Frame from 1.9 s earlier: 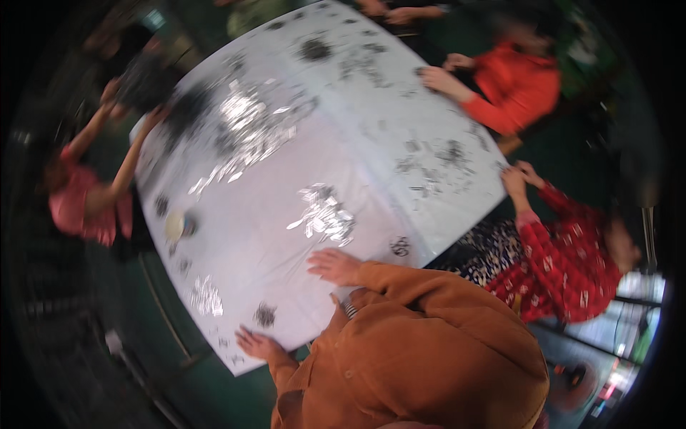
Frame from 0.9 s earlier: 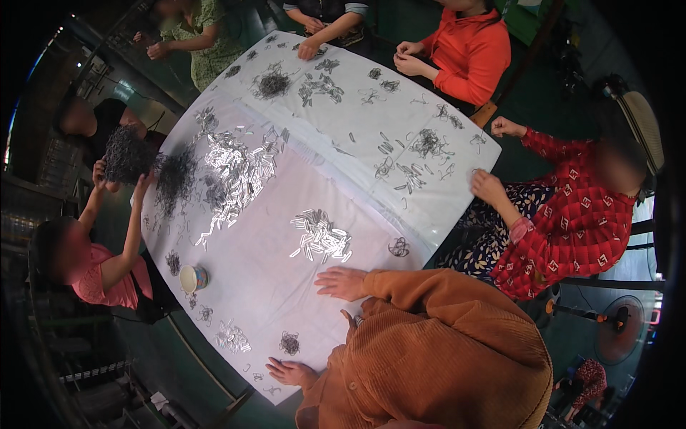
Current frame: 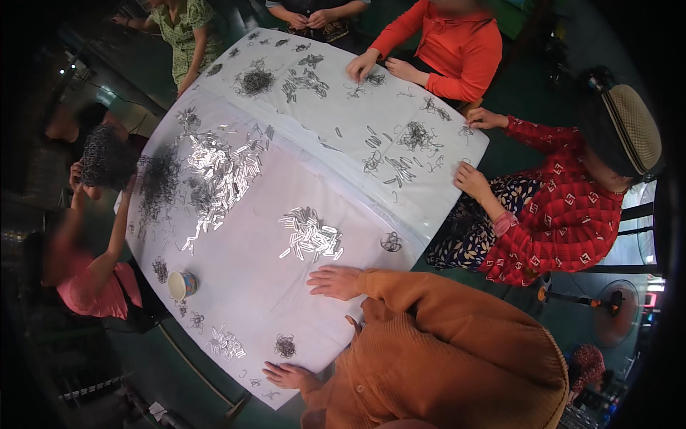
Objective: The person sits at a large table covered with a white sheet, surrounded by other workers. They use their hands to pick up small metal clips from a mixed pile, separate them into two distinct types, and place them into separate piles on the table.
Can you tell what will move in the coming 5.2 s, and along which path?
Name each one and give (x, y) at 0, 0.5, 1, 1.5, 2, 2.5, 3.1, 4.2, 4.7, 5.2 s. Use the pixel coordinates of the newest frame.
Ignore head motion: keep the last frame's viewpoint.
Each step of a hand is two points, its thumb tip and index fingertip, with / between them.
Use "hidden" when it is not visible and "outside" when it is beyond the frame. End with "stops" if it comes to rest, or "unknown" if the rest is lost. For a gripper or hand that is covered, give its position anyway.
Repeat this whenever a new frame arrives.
tangled bunch of dark wire hooks: hidden hidden hidden hidden hidden hidden (166, 176) (166, 176) (165, 172) (164, 192)
left hand: (279, 365)/(266, 363) (280, 366)/(267, 365) (269, 368)/(266, 367) (260, 365)/(267, 370) (259, 363)/(263, 368) (260, 364)/(265, 370) (263, 367)/(269, 373) (163, 185)/(145, 199) (172, 169)/(162, 169) (149, 188)/(149, 191)

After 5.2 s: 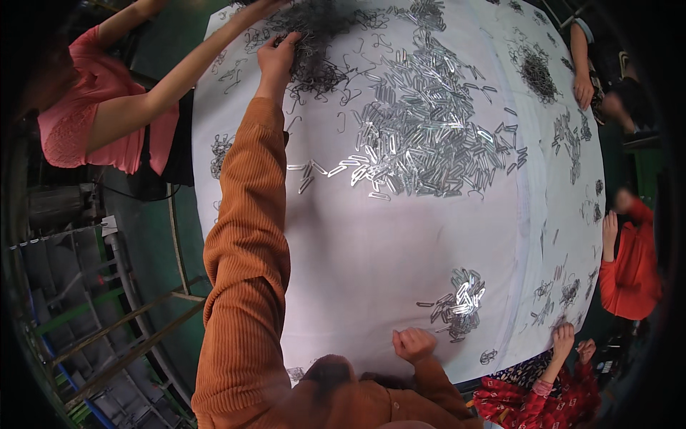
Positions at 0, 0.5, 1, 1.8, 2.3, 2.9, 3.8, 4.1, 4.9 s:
tangled bunch of dark wire hooks: (309, 51) (295, 40) (291, 30) (332, 382) (386, 312) (383, 296) (376, 292) (372, 297) (372, 297)
wire hook: hidden hidden hidden hidden hidden hidden (410, 356) (410, 356) (416, 341)
left hand: (298, 34)/(292, 35) (274, 10)/(272, 8) outside (299, 408)/(289, 371) (390, 321)/(390, 304) (395, 303)/(398, 271) (375, 258)/(374, 236) (444, 278)/(454, 268) (432, 289)/(431, 285)
right hand: (397, 331)/(406, 341) (398, 327)/(406, 337) (397, 324)/(405, 334) (397, 322)/(404, 327) (415, 360)/(420, 366) (419, 363)/(422, 369) (387, 380)/(388, 383) (397, 358)/(403, 357) (415, 340)/(419, 339)

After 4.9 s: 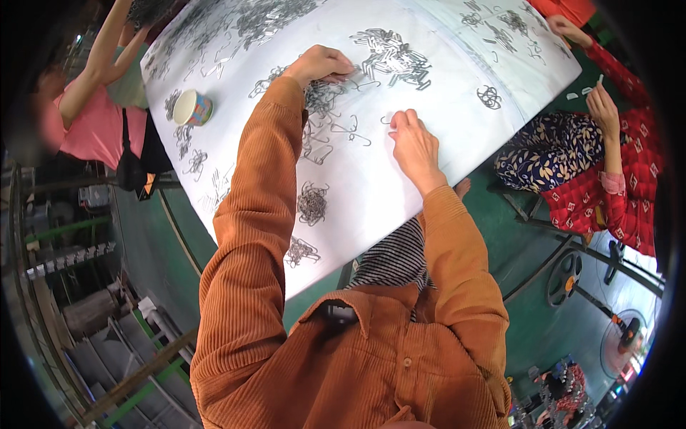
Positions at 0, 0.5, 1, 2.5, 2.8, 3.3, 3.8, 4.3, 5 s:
small pile of flat silver clips: (392, 58) (392, 58) (392, 58) (393, 60) (399, 69) (420, 90) (415, 101) stops
wire hook: (387, 122) (396, 127) (399, 123) (426, 125) (423, 126) (428, 137) (464, 250) (446, 236) (448, 222)
left hand: (350, 66)/(350, 68) (237, 144)/(246, 137) (269, 256)/(270, 246) (391, 48)/(366, 31) (408, 54)/(402, 38) (426, 98)/(430, 84) (392, 57)/(386, 43) (329, 120)/(349, 109) (375, 124)/(371, 115)
right hand: (393, 131)/(396, 128) (402, 127)/(405, 126) (407, 125)/(409, 121) (427, 133)/(422, 129) (425, 133)/(420, 127) (429, 145)/(425, 140) (463, 252)/(462, 251) (447, 239)/(447, 237) (445, 222)/(445, 218)

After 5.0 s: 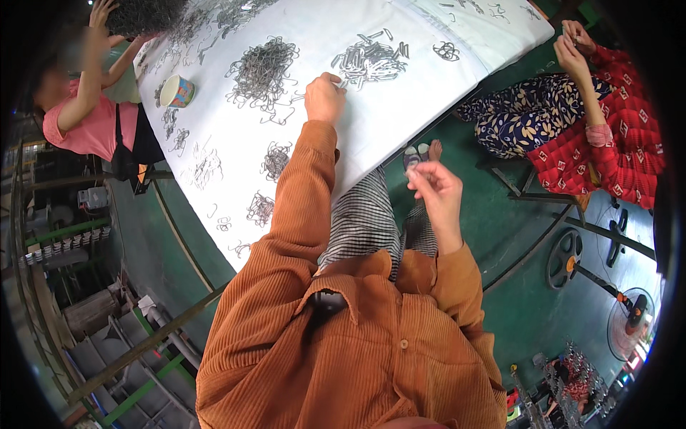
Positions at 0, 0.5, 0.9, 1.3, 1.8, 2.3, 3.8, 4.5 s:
wire hook: (411, 168) (408, 149) (408, 141) (405, 145) (402, 169) (376, 147) (292, 133) (333, 137)
flat silver clip: (341, 85) (366, 105) (391, 145) (398, 159) (401, 178) (374, 146) (292, 133) (332, 134)
flat silver clip: hidden hidden hidden hidden (360, 76) (366, 130) (288, 130) (328, 129)
wire hook: (318, 99) (318, 99) (318, 99) (318, 99) (318, 99) (318, 99) (325, 94) (353, 113)
left hand: (341, 91)/(336, 82) (360, 113)/(361, 103) (390, 157)/(388, 145) (393, 171)/(393, 160) (359, 82)/(354, 78) (365, 136)/(367, 124) (290, 134)/(283, 125) (328, 135)/(320, 120)
right hand: (411, 172)/(411, 169) (405, 154)/(403, 153) (400, 152)/(401, 152) (406, 150)/(409, 148) (404, 170)/(406, 171) (377, 154)/(381, 153) (333, 91)/(335, 88) (359, 120)/(358, 116)

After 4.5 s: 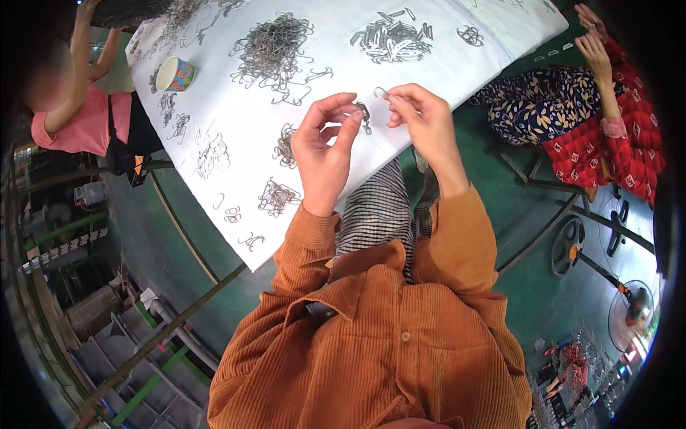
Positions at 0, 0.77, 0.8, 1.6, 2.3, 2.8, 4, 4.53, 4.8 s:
wire hook: (366, 118) (439, 144) (445, 149) (441, 179) (447, 164) (435, 132) hidden hidden hidden
flat silver clip: (364, 114) (436, 147) (443, 152) (441, 181) (446, 161) hidden hidden hidden hidden
flat silver clip: (360, 108) (436, 147) (443, 152) (441, 181) (446, 161) hidden hidden hidden hidden
wire hook: (382, 93) (445, 142) (451, 148) (446, 180) (453, 165) hidden hidden hidden hidden
flat silver clip: hidden hidden hidden (388, 96) (446, 146) (433, 132) hidden hidden hidden
wire hook: hidden hidden hidden hidden hidden (317, 77) (330, 58) (465, 62) (463, 65)
left hand: (360, 115)/(351, 98) (388, 91)/(391, 74) (385, 80)/(387, 65) (382, 101)/(384, 88) (443, 151)/(443, 139) (431, 149)/(435, 141) (438, 152)/(433, 144) (443, 148)/(444, 141) (438, 147)/(435, 134)
right hand: (388, 101)/(386, 96) (447, 148)/(449, 147) (448, 153)/(450, 153) (443, 183)/(445, 181) (449, 166)/(453, 166) (445, 134)/(441, 127) (354, 58)/(348, 54) (474, 68)/(477, 66) (344, 82)/(340, 78)

